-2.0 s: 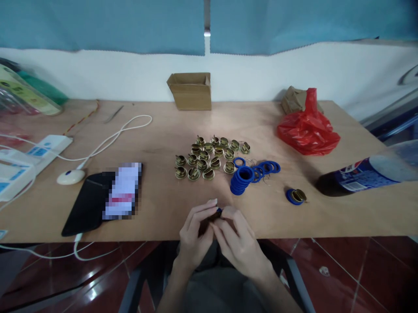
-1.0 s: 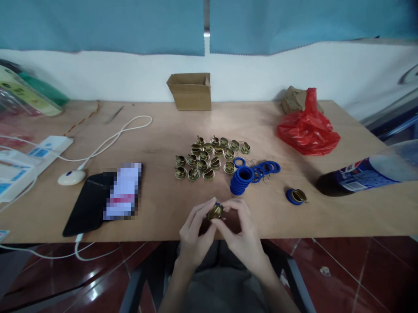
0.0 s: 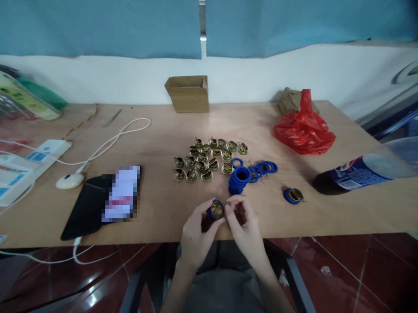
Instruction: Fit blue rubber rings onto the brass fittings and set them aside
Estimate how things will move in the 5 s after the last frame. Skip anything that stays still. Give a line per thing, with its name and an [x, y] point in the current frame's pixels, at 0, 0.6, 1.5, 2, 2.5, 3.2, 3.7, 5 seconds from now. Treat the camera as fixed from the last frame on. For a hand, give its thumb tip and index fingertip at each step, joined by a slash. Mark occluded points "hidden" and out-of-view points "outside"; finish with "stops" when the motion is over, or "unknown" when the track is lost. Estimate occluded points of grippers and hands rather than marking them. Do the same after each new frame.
brass fitting with blue ring: [216, 210] [212, 211] [264, 204] [277, 197] stops
brass fitting: [206, 175] [206, 175] [206, 175] [206, 175] [206, 175] [210, 180] [212, 214] [213, 205]
blue rubber ring: [242, 174] [242, 174] [242, 174] [242, 174] [243, 172] [261, 200] [213, 213] [214, 203]
left hand: [217, 216]/[211, 202] [211, 214]/[208, 194] [219, 214]/[222, 204] [218, 212]/[222, 204] [218, 213]/[223, 205] [211, 183]/[210, 178] [205, 220]/[205, 211] [206, 209]/[210, 206]
right hand: [228, 206]/[226, 206] [224, 218]/[221, 216] [269, 204]/[270, 209] [283, 195]/[287, 193] [239, 180]/[241, 164] [257, 206]/[264, 194] [212, 222]/[213, 204] [216, 214]/[217, 197]

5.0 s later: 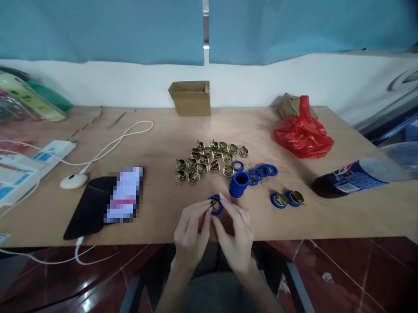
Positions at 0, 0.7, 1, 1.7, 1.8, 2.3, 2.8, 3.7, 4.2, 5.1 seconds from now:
brass fitting: [215, 206] [217, 207] [218, 208] [220, 211] [219, 212] [217, 214] [220, 210] [210, 215] stops
blue rubber ring: [216, 204] [218, 207] [219, 207] [220, 208] [219, 209] [217, 209] [221, 208] [209, 214] stops
left hand: [208, 211]/[212, 207] [211, 214]/[215, 210] [210, 215]/[216, 212] [205, 209]/[209, 201] [210, 210]/[214, 205] [210, 210]/[213, 207] [212, 211]/[215, 203] [216, 222]/[208, 207] stops
right hand: [217, 215]/[219, 198] [217, 219]/[222, 200] [220, 219]/[221, 201] [226, 215]/[224, 202] [225, 215]/[224, 202] [226, 215]/[218, 207] [230, 211]/[222, 206] [227, 222]/[220, 213] [273, 186]/[270, 185] [268, 180]/[268, 180]

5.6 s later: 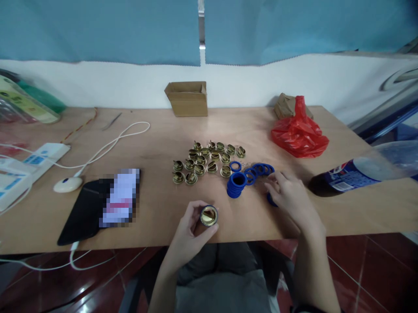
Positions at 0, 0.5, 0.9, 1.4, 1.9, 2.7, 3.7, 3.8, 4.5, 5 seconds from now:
brass fitting: [209, 216] [210, 216] [209, 216] [209, 216] [214, 218] [216, 219] [216, 221] [217, 222] [217, 219] [214, 219]
blue rubber ring: [209, 216] [210, 216] [209, 216] [209, 216] [212, 218] [214, 220] [216, 221] [217, 222] [214, 220] [217, 215]
thin wire clip: hidden hidden [263, 185] [265, 194] [238, 233] [223, 220] [220, 219] hidden hidden hidden
left hand: [215, 224]/[207, 210] [214, 225]/[207, 210] [214, 224]/[207, 211] [215, 225]/[207, 210] [216, 230]/[212, 209] [218, 225]/[215, 213] [221, 229]/[218, 210] [221, 230]/[217, 211] [217, 228]/[217, 208] [207, 224]/[213, 214]
right hand: [268, 184]/[268, 182] [265, 190]/[265, 187] [265, 190]/[263, 187] [270, 198]/[266, 196] [237, 232]/[240, 237] [226, 214]/[225, 225] [219, 220]/[225, 224] [220, 220]/[225, 225] [217, 221]/[225, 227] [213, 226]/[215, 235]

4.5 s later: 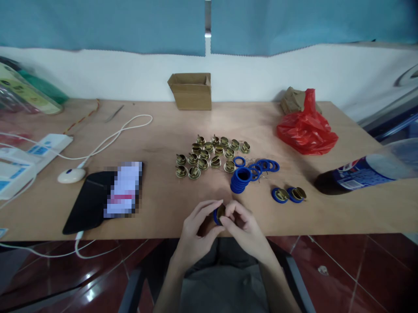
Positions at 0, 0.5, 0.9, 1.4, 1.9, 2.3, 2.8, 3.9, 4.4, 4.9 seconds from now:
brass fitting: [220, 214] [218, 214] [218, 214] [218, 215] [217, 214] [217, 211] [220, 210] [223, 210] [266, 197] [267, 196]
blue rubber ring: [217, 215] [220, 210] [221, 210] [222, 212] [221, 211] [219, 209] [218, 209] [222, 210] [265, 197] [267, 197]
left hand: [220, 223]/[221, 203] [210, 218]/[216, 208] [211, 218]/[217, 211] [212, 218]/[217, 213] [211, 218]/[217, 212] [213, 216]/[216, 210] [216, 216]/[220, 204] [220, 220]/[222, 199] [217, 212]/[222, 205] [200, 180]/[202, 168]
right hand: [221, 216]/[229, 222] [217, 220]/[218, 230] [217, 222]/[217, 231] [217, 222]/[217, 232] [217, 222]/[215, 231] [217, 219]/[217, 227] [222, 210]/[227, 208] [228, 210]/[226, 215] [271, 195]/[272, 195] [255, 187]/[255, 178]

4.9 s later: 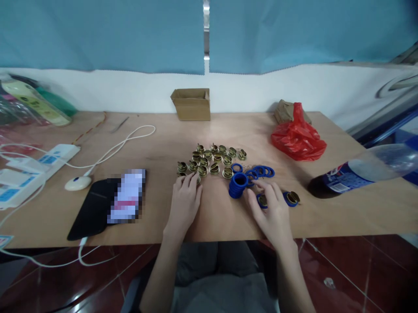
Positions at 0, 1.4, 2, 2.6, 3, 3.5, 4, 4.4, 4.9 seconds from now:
brass fitting: [195, 179] [215, 206] [214, 211] [216, 213] [217, 213] [218, 210] [220, 210] [212, 209] [212, 210]
blue rubber ring: [240, 179] [215, 205] [214, 209] [216, 209] [217, 209] [217, 207] [220, 205] [212, 210] [212, 212]
left hand: [200, 185]/[202, 174] [209, 212]/[211, 199] [206, 208]/[207, 200] [210, 208]/[211, 203] [212, 209]/[214, 203] [218, 217]/[215, 201] [212, 210]/[216, 201] [217, 215]/[215, 200] [217, 216]/[217, 205]
right hand: [251, 191]/[251, 182] [216, 214]/[215, 194] [224, 209]/[218, 205] [225, 211]/[219, 209] [227, 210]/[221, 210] [225, 211]/[221, 201] [229, 209]/[223, 199] [221, 216]/[214, 212] [269, 181]/[269, 182]

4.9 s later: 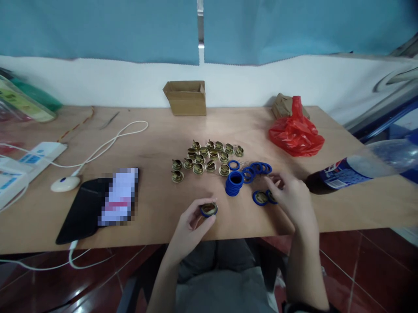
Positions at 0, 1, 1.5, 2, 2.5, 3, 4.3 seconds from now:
thin wire clip: [252, 184] [253, 183] [253, 183] [267, 185] [220, 220] stops
left hand: [213, 216]/[214, 203] [213, 217]/[214, 205] [216, 221]/[214, 204] [217, 224]/[212, 204] stops
right hand: [266, 178]/[267, 179] [255, 183]/[258, 181] [255, 183]/[261, 184] [268, 188]/[275, 193] [222, 220]/[224, 225] [225, 212]/[225, 219] [224, 213]/[226, 220]

